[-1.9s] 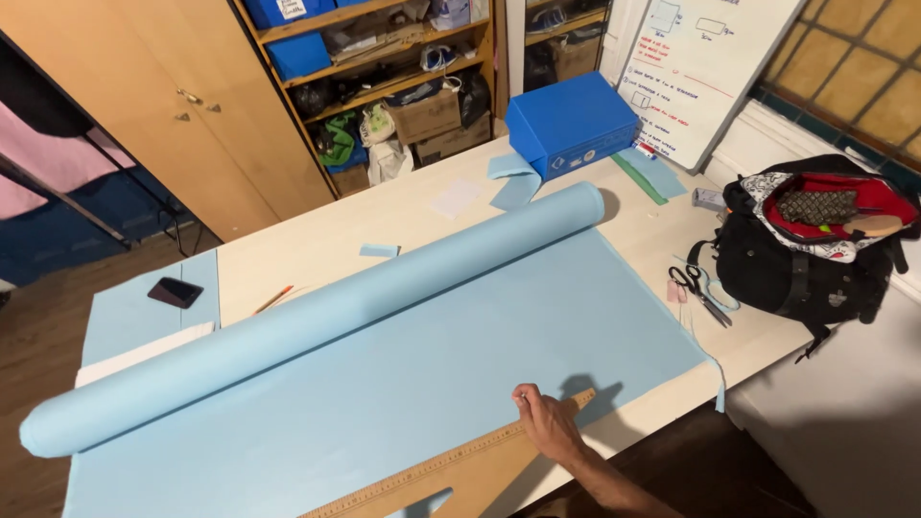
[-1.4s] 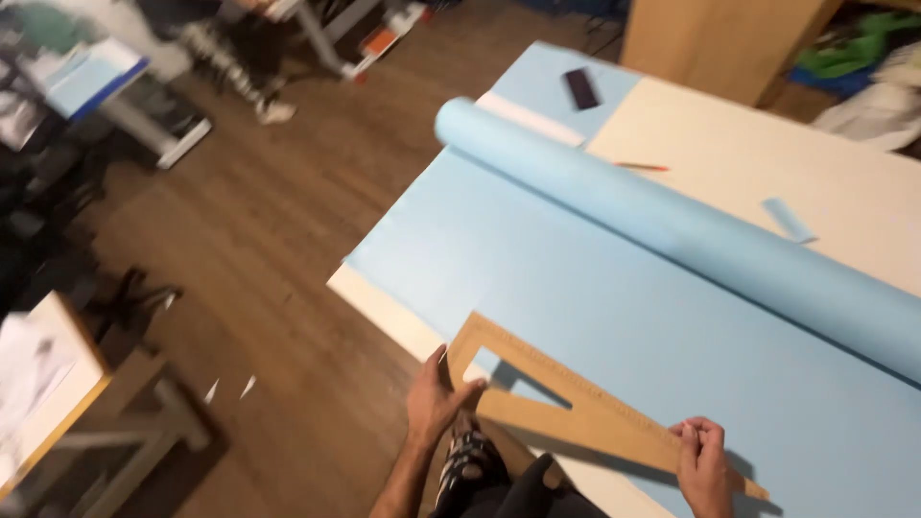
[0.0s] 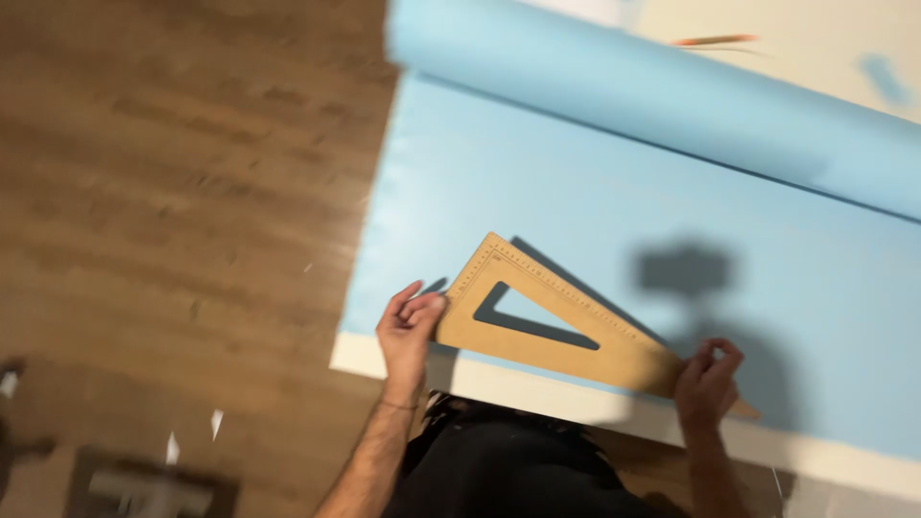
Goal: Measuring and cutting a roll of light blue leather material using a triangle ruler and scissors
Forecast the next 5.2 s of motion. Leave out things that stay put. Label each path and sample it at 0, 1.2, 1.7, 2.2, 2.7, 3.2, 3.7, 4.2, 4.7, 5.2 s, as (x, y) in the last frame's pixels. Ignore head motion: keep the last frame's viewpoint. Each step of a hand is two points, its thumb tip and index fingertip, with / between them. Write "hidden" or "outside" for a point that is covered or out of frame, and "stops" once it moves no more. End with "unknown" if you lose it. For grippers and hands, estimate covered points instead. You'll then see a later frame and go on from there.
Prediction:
wooden triangle ruler: (583, 331) (851, 331) (883, 337) (880, 301) (584, 139) stops
black-handled scissors: (889, 386) (889, 386) (889, 386) (889, 386) outside outside outside outside (825, 488) (838, 472)
long light blue edge strip: (829, 443) (829, 443) (829, 443) (829, 443) (829, 443) (829, 443) (829, 443) (829, 443) (818, 442) (802, 425)
left hand: (440, 304)/(421, 285) (855, 320)/(850, 292) (884, 326)/(889, 302) (849, 345)/(868, 317) (879, 449)/(884, 431) outside outside outside (827, 459)/(831, 444) (819, 441)/(808, 438)
right hand: (708, 349)/(713, 346) outside/(822, 515) (900, 459)/(889, 455) outside outside outside outside outside (842, 515)/outside (865, 508)/(883, 486)

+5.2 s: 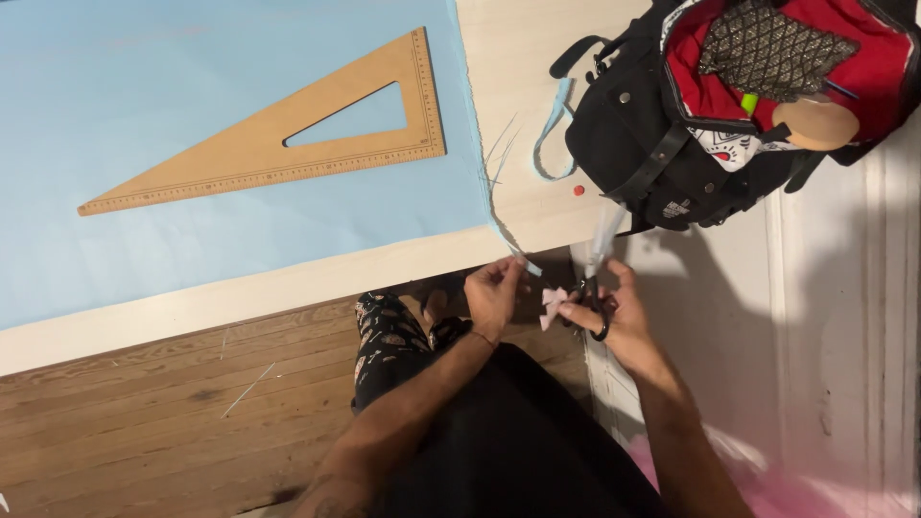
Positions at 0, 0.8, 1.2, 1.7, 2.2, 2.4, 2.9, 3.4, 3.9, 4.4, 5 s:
black-handled scissors: (591, 273) (457, 173) (456, 164) (458, 156) (458, 152) (457, 148) (457, 145) (455, 146) (454, 141) (454, 138) (451, 133)
long light blue edge strip: (515, 252) (476, 164) (475, 155) (476, 143) (472, 130) (469, 123) (467, 118) (457, 101) (447, 82) (414, 30) (414, 30)
left hand: (525, 260)/(523, 262) (480, 162)/(473, 175) (477, 162)/(477, 175) (469, 162)/(482, 166) (466, 161)/(480, 158) (465, 159)/(478, 155) (442, 171)/(452, 166) (431, 173)/(441, 167) (424, 174)/(435, 166) (435, 153)/(446, 142) (431, 162)/(442, 147)
right hand: (563, 311)/(600, 265) (435, 172)/(445, 180) (435, 160)/(442, 167) (440, 154)/(446, 157) (439, 147)/(446, 150) (438, 143)/(446, 150) (437, 140)/(446, 149) (433, 143)/(441, 148) (438, 143)/(439, 140) (431, 135)/(441, 139) (427, 127)/(440, 132)

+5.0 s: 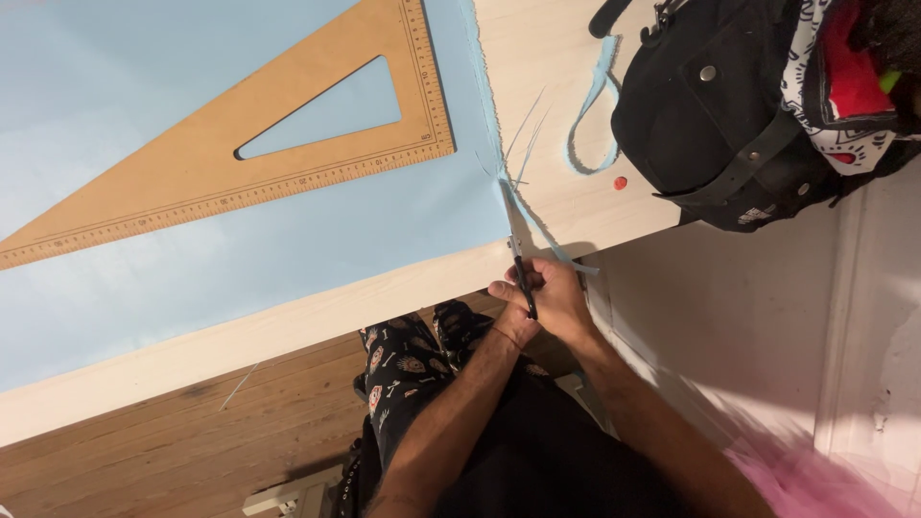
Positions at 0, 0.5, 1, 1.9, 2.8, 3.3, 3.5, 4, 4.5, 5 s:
black-handled scissors: (517, 253) (515, 246) (510, 245) (506, 233) (496, 218) (500, 212) (503, 208) (501, 189) (499, 177) (498, 169)
left hand: (485, 306)/(503, 277) (516, 258)/(531, 262) (492, 256)/(493, 231) (493, 255)/(499, 236) (486, 260)/(484, 250) (487, 257)/(482, 253) (491, 254)/(486, 252) (493, 253)/(490, 245) stops
right hand: (491, 285)/(510, 278) (490, 281)/(505, 273) (481, 284)/(496, 276) (479, 269)/(499, 270) (464, 250)/(481, 252) (466, 244)/(490, 256) (469, 242)/(496, 253) (469, 224)/(497, 235) (470, 208)/(496, 219) (468, 195)/(499, 209)

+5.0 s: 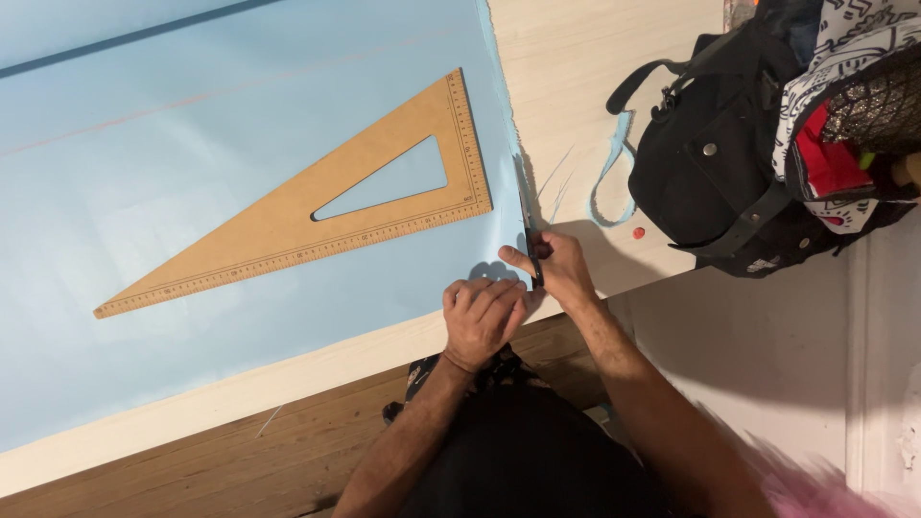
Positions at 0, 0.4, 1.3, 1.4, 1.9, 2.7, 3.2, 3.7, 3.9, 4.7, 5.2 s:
black-handled scissors: (528, 226) (528, 223) (525, 200) (525, 199) (531, 195) (547, 216) (544, 178) (549, 161) (551, 159) (547, 148) (543, 135)
long light blue edge strip: hidden hidden hidden hidden hidden (564, 132) (582, 114) (569, 101) (573, 94) (573, 92) (575, 86)
left hand: (522, 296)/(522, 288) (521, 293)/(523, 287) (524, 294)/(525, 289) (525, 294)/(525, 287) (529, 291)/(525, 281) (544, 151)/(561, 161) (559, 112)/(579, 118) (561, 108)/(578, 106) (566, 103)/(581, 101) (574, 106)/(586, 106) (581, 110)/(592, 107)
right hand: (503, 249)/(529, 259) (501, 248)/(530, 259) (497, 223)/(525, 236) (503, 223)/(529, 237) (505, 223)/(528, 233) (521, 247)/(558, 253) (525, 195)/(541, 199) (543, 178)/(548, 173) (537, 176)/(547, 171) (530, 167)/(548, 167) (526, 149)/(544, 153)

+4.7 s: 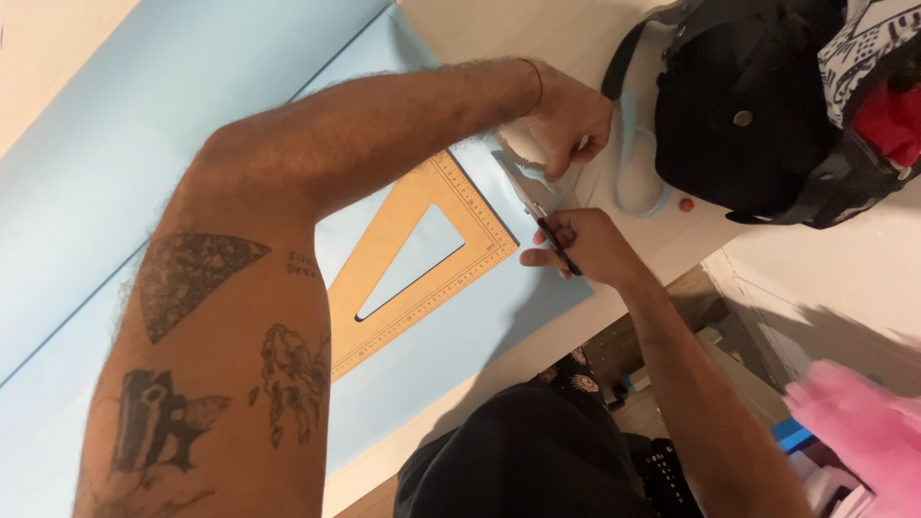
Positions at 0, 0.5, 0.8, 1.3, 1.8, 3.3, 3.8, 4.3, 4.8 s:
black-handled scissors: (537, 213) (527, 203) (519, 192) (504, 177) (492, 161) (679, 431) outside stops
long light blue edge strip: (538, 174) (541, 163) (545, 156) (555, 139) (525, 122) outside stops
small red chalk piece: (685, 204) (685, 204) (685, 204) (685, 204) (685, 204) (685, 204) (685, 204) (652, 247) hidden
left hand: (548, 170)/(564, 162) (558, 170)/(571, 160) (564, 169)/(576, 158) (573, 154)/(582, 143) (580, 162)/(594, 128) outside outside outside outside
right hand: (522, 262)/(543, 251) (509, 249)/(532, 240) (504, 236)/(527, 228) (484, 218)/(518, 211) (470, 198)/(512, 194) outside/(711, 474) outside outside outside

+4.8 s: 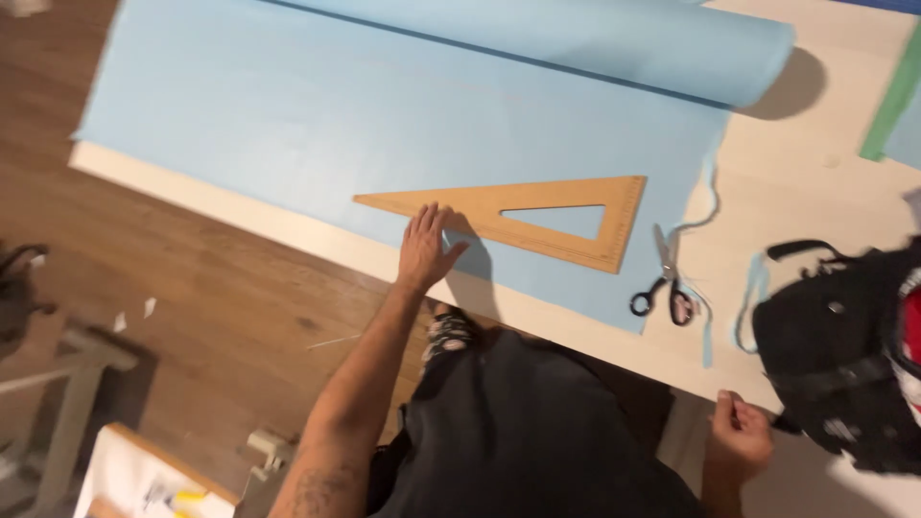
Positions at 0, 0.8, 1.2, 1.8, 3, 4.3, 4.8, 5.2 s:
wooden triangle ruler: (518, 216) (541, 156) (561, 132) (550, 130) (554, 122) (545, 135) (541, 126) (543, 122)
black-handled scissors: (668, 273) (722, 195) (747, 148) stops
left hand: (465, 244)/(448, 210) (560, 187)/(564, 148) (574, 162)/(577, 125) (564, 164)/(568, 124) (502, 130)/(496, 104) (449, 148)/(451, 132) (448, 138)/(449, 120) (451, 134)/(451, 118)
right hand: (727, 390)/(733, 406) (678, 226)/(680, 235) (641, 230)/(645, 234) (672, 203)/(668, 206) (658, 198)/(660, 204) (653, 193)/(656, 201) (653, 191)/(653, 199) (660, 185)/(663, 192)

